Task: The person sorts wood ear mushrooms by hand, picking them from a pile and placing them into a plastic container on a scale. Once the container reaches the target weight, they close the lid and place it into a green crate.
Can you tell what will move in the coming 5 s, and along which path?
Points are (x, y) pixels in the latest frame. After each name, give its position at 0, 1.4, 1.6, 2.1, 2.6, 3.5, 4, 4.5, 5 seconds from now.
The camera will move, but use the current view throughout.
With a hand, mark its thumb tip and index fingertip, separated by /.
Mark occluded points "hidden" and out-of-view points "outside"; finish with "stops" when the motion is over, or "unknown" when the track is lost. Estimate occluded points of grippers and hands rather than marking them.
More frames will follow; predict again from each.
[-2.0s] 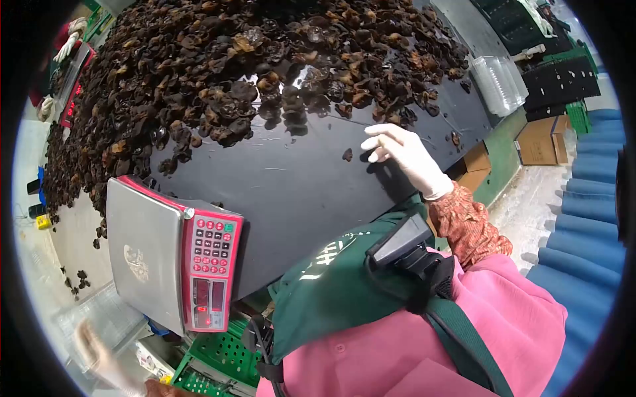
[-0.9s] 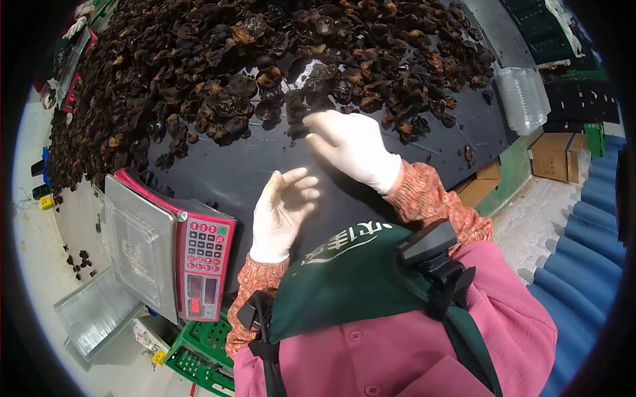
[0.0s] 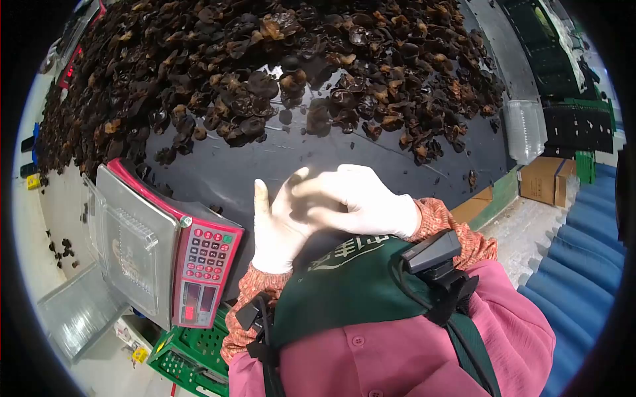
handful of wood ear mushrooms: hidden (308, 228) (298, 237) (332, 248) (312, 246) (326, 248) (328, 247) (316, 250) (291, 259)
left hand: (262, 178)/(304, 171) (293, 204)/(310, 210) (287, 224)/(302, 222) (319, 242)/(343, 222) (294, 230)/(322, 225) (308, 226)/(337, 220) (311, 240)/(336, 226) (305, 233)/(325, 216) (267, 248)/(297, 224)
right hand: (317, 208)/(306, 195) (382, 184)/(380, 189) (365, 225)/(366, 198) (387, 219)/(388, 186) (356, 212)/(347, 193) (387, 188)/(381, 178) (360, 166)/(364, 159) (324, 208)/(320, 205) (293, 190)/(290, 175)

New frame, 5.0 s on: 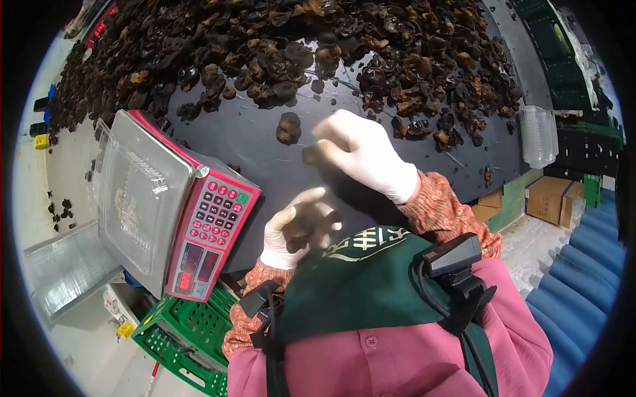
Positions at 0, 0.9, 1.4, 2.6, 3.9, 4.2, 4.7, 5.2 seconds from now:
handful of wood ear mushrooms: (309, 224) (310, 218) (296, 217) (142, 213) stops
left hand: (285, 208)/(320, 188) (295, 205)/(314, 192) (287, 202)/(302, 187) (347, 148)/(375, 153) (373, 175)/(389, 185) (373, 177)/(388, 188) (369, 177)/(383, 184) (374, 180)/(388, 184)
right hand: (321, 150)/(320, 135) (317, 161)/(306, 148) (323, 207)/(312, 195) (416, 175)/(419, 161) (456, 163)/(447, 158) (448, 149)/(445, 136) (465, 141)/(462, 139) (463, 154)/(461, 149)

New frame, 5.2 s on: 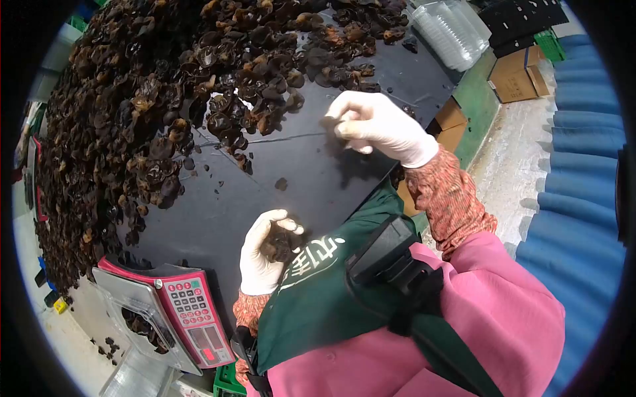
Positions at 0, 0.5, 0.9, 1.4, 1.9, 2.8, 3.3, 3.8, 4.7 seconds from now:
handful of wood ear mushrooms: (280, 243) (280, 245) (280, 247) (278, 246) (280, 248) (278, 242) (272, 246) (273, 247) (263, 248)
left hand: (263, 221)/(281, 213) (263, 224)/(281, 215) (263, 225)/(280, 217) (262, 226)/(280, 218) (260, 225)/(280, 199) (253, 223)/(276, 212) (253, 229)/(268, 217) (255, 232)/(271, 214) (241, 234)/(258, 218)
right hand: (330, 138)/(332, 130) (331, 120)/(323, 115) (319, 128)/(323, 130) (321, 142)/(313, 134) (306, 178)/(293, 171) (285, 140)/(283, 135) (276, 140)/(277, 133) (288, 107)/(288, 98) (298, 128)/(294, 124)

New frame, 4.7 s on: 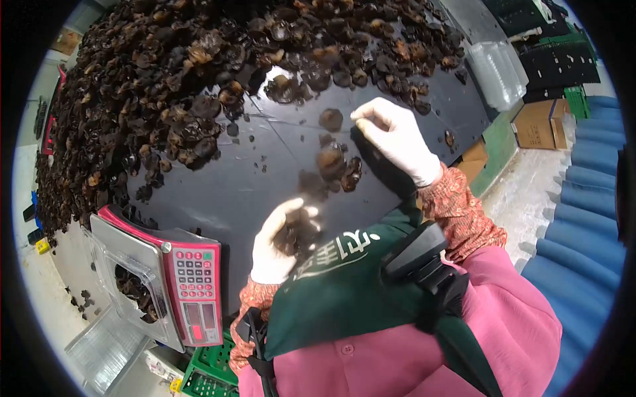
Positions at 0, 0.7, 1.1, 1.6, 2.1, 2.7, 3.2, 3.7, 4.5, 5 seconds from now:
handful of wood ear mushrooms: (295, 232) (298, 243) (295, 245) (298, 242) (294, 243) (296, 252) (122, 340) (136, 295) stops
handful of wood ear mushrooms: hidden hidden hidden hidden hidden hidden hidden hidden (245, 245) (264, 245)
small clump of mushroom scraps: (343, 174) (343, 174) (343, 174) (343, 174) (343, 174) (343, 174) (328, 189) (343, 173) (343, 173) (375, 181)
round glossy wood ear mushroom: hidden (295, 151) (295, 141) (306, 155) (385, 136) (399, 139) stops
left hand: (278, 213)/(297, 202) (282, 224)/(298, 213) (280, 226)/(297, 216) (283, 224)/(300, 214) (276, 224)/(294, 213) (286, 227)/(296, 221) (104, 326)/(95, 313) (128, 297)/(105, 291) (223, 233)/(240, 230) (246, 227)/(261, 228)
right hand: (360, 124)/(357, 119) (310, 163)/(314, 149) (306, 145)/(300, 133) (323, 158)/(308, 149) (378, 145)/(377, 132) (319, 249)/(312, 245) (344, 195)/(332, 182) (350, 134)/(347, 125) (258, 218)/(244, 189) (304, 163)/(312, 126)

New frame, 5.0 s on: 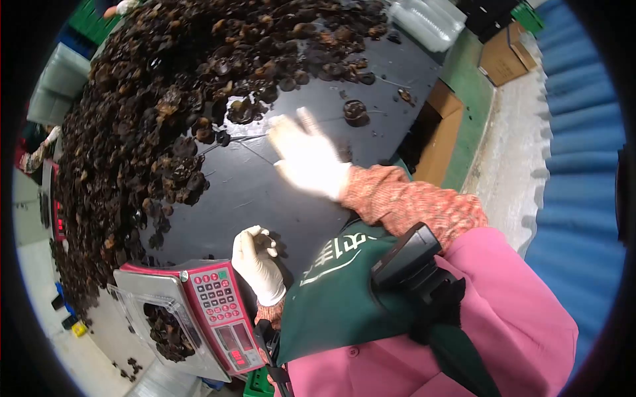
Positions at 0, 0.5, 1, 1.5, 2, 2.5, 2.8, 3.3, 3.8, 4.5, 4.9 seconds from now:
large pile of wood ear mushrooms: (169, 109) (169, 109) (169, 109) (169, 109) (169, 109) (169, 109) (169, 109) (169, 109) (169, 109) (133, 80) (153, 81)
left hand: (243, 232)/(257, 229) (250, 235)/(262, 233) (252, 240)/(266, 237) (253, 239)/(267, 237) (254, 233)/(266, 232) (255, 228)/(267, 227) (259, 227)/(269, 226) (259, 227)/(270, 227) (268, 234)/(274, 234) (269, 231)/(273, 230) (268, 230)/(273, 228)
right hand: (277, 163)/(273, 131) (382, 131)/(390, 104) (342, 122)/(343, 94) (357, 103)/(377, 77) (383, 67)/(395, 47) (290, 74)/(273, 52) (344, 2)/outside (234, 75)/(223, 66) outside (220, 127)/(202, 121) (159, 127)/(141, 116)

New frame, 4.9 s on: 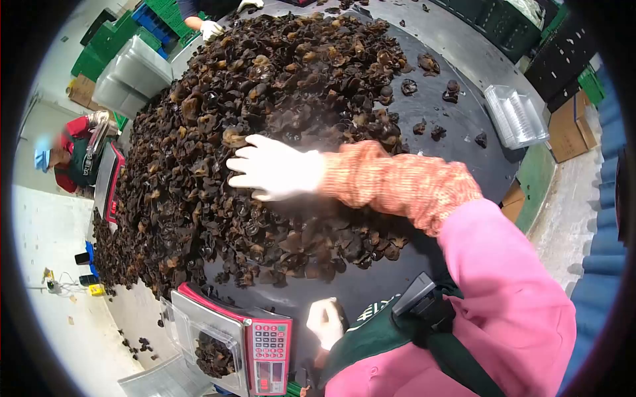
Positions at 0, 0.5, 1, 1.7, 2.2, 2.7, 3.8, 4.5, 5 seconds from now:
handful of wood ear mushrooms: hidden hidden hidden (338, 317) (335, 328) (340, 320) (366, 330) (376, 325) (380, 322)
large pile of wood ear mushrooms: (253, 159) (268, 173) (263, 183) (275, 201) (279, 212) stops
left hand: (330, 302)/(334, 303) (328, 302)/(333, 302) (329, 304)/(336, 304) (325, 310)/(335, 308) (327, 318)/(329, 311) (333, 318)/(339, 305) (347, 321)/(366, 311) (358, 314)/(377, 306) (359, 307)/(381, 303)
right hand: (252, 197)/(234, 181) (338, 153)/(322, 126) (358, 207)/(335, 189) (374, 232)/(352, 215) (391, 278)/(392, 271) (397, 300)/(390, 297) (378, 295)/(383, 292) (399, 272)/(398, 268) (417, 252)/(421, 242)

